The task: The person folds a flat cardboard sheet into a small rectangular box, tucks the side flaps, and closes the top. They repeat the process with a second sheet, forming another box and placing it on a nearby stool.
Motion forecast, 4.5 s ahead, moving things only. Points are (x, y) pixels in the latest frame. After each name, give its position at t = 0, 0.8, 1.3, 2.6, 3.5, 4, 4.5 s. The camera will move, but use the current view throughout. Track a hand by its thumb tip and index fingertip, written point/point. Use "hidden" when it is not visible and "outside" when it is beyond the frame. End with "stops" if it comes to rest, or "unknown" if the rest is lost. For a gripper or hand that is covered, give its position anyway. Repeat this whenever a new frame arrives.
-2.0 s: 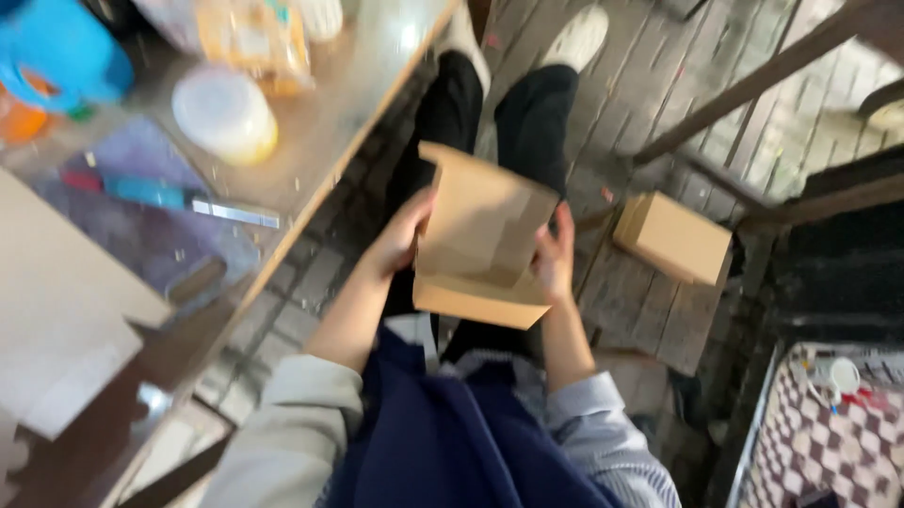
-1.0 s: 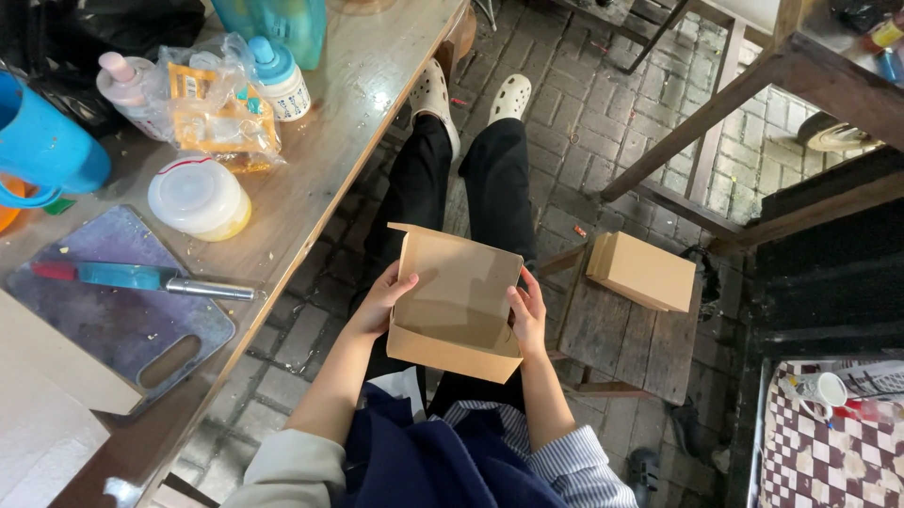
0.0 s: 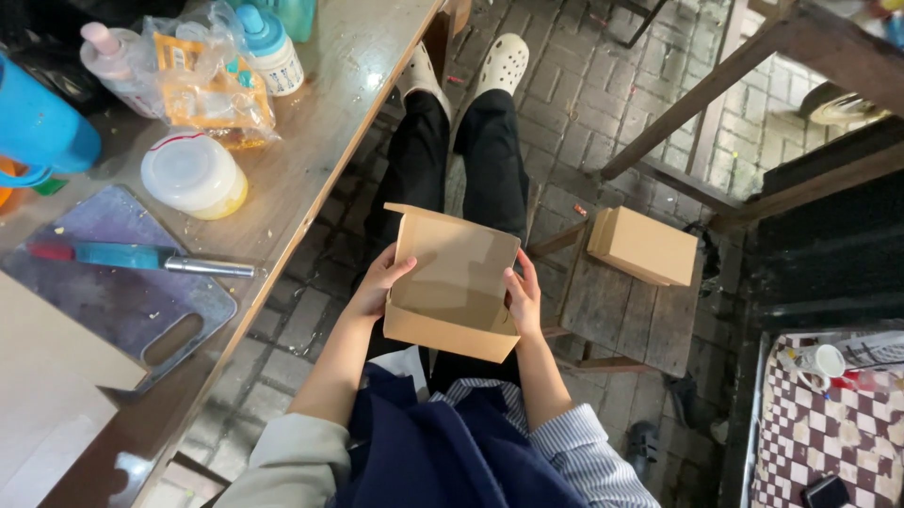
left hand: (418, 256)/(417, 239) (422, 259)/(423, 245) (420, 254)/(423, 248) (420, 255)/(422, 245) (424, 262)/(421, 242) (426, 264)/(420, 242) (398, 233)/(407, 223)

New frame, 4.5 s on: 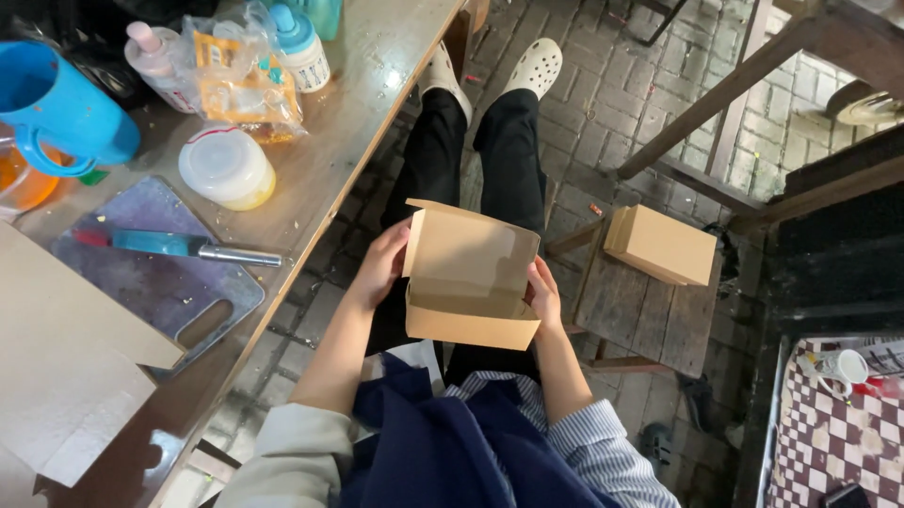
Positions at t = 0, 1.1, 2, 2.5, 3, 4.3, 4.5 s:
brown cardboard box: (472, 277) (450, 236) (479, 269) (480, 269) (482, 270) (484, 294) (496, 301)
left hand: (413, 227)/(421, 217) (486, 254)/(475, 240) (461, 235)/(464, 240) (472, 253)/(471, 251) (475, 258)/(473, 254) (481, 304)/(477, 297) (484, 314)/(481, 306)
right hand: (530, 265)/(526, 253) (502, 255)/(487, 254) (502, 242)/(505, 239) (482, 251)/(489, 250) (483, 252)/(488, 252) (491, 299)/(482, 284) (497, 309)/(482, 295)

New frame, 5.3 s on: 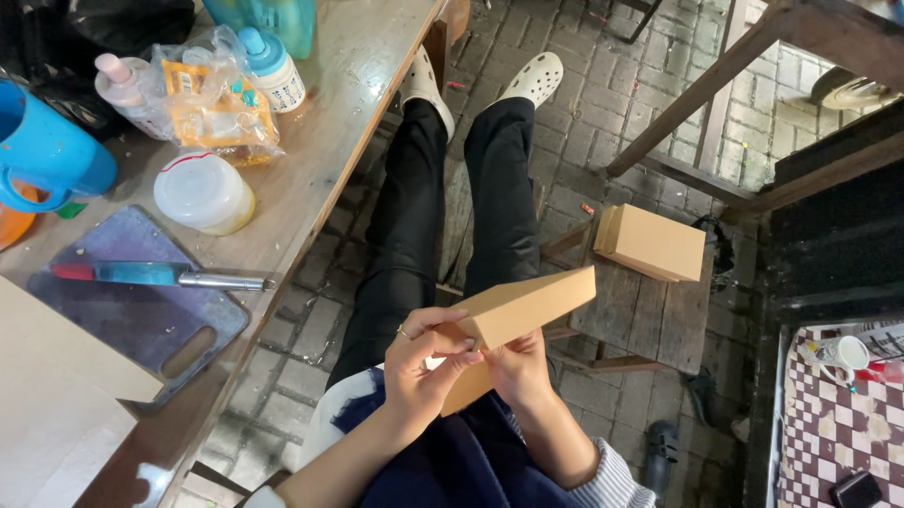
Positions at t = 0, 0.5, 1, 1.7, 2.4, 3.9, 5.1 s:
brown cardboard box: (506, 325) (478, 306) (463, 286) (449, 373) (449, 379) (451, 359) (455, 243)
left hand: (477, 349)/(472, 349) (452, 338)/(444, 309) (468, 343)/(445, 288) (413, 376)/(408, 334) (406, 335)/(376, 280) (382, 336)/(410, 335) (397, 235)/(394, 207)
right hand: (487, 345)/(480, 325) (460, 332)/(462, 319) (482, 311)/(478, 313) (531, 358)/(497, 314) (452, 373)/(436, 361) (529, 304)/(513, 333) (510, 242)/(509, 213)

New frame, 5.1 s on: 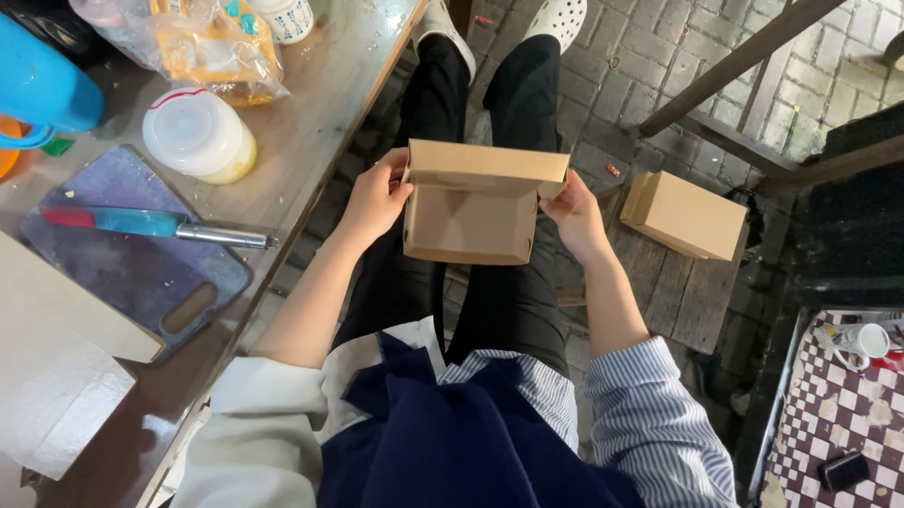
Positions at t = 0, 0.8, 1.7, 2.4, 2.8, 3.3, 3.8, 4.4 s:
brown cardboard box: (477, 200) (474, 231) (478, 234) (458, 240) (469, 245) (461, 249) (472, 246) (468, 239)
left hand: (415, 187)/(413, 156) (428, 239)/(412, 210) (436, 244)/(416, 242) (410, 244)/(398, 251) (426, 260)/(412, 271) (410, 257)/(405, 262) (416, 244)/(412, 267) (414, 239)/(413, 248)
right hand: (536, 202)/(539, 170) (534, 231)/(535, 212) (525, 248)/(524, 239) (498, 262)/(502, 256) (512, 263)/(512, 260) (507, 267)/(515, 272) (518, 262)/(525, 271) (512, 257)/(521, 266)

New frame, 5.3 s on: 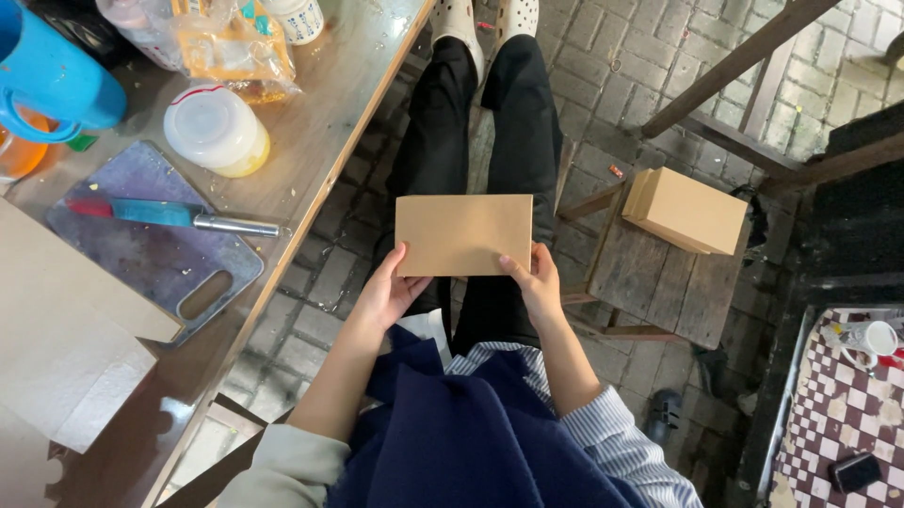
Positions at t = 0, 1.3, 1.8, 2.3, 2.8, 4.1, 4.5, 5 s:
brown cardboard box: (463, 236) (478, 191) (480, 240) (483, 246) (477, 248) (485, 253) (726, 192) (707, 215)
left hand: (406, 239)/(417, 244) (459, 236)/(445, 182) (474, 250)/(463, 208) (486, 250)/(474, 220) (483, 239)/(463, 231) (455, 241)/(452, 210) (461, 252)/(452, 210) (457, 267)/(450, 233)
right hand: (501, 256)/(516, 254) (551, 213)/(516, 230) (503, 265)/(553, 206) (525, 259)/(543, 223) (499, 261)/(519, 228) (505, 290)/(524, 226) (700, 231)/(730, 206) (682, 249)/(700, 228)

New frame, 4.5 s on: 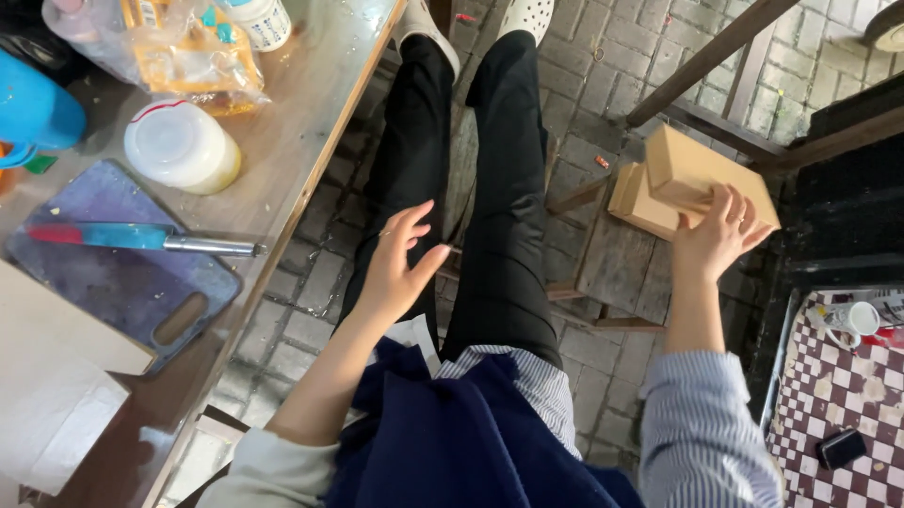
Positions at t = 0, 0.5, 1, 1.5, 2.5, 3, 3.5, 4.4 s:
brown cardboard box: (706, 178) (689, 201) (687, 205) stops
flat die-cut cardboard sheet: (51, 353) (51, 353) (51, 353) outside outside outside outside (425, 252)
left hand: (444, 249)/(433, 206) (441, 264)/(433, 229) (416, 277)/(409, 247) (168, 366)/(103, 324) (134, 366)/(106, 345) unknown
right hand: (682, 217)/(711, 192) (667, 235)/(684, 214) (666, 243)/(687, 216) (554, 245)/(575, 227) (511, 254)/(525, 231) (509, 253)/(524, 232) (511, 252)/(524, 231) (588, 242)/(588, 233)

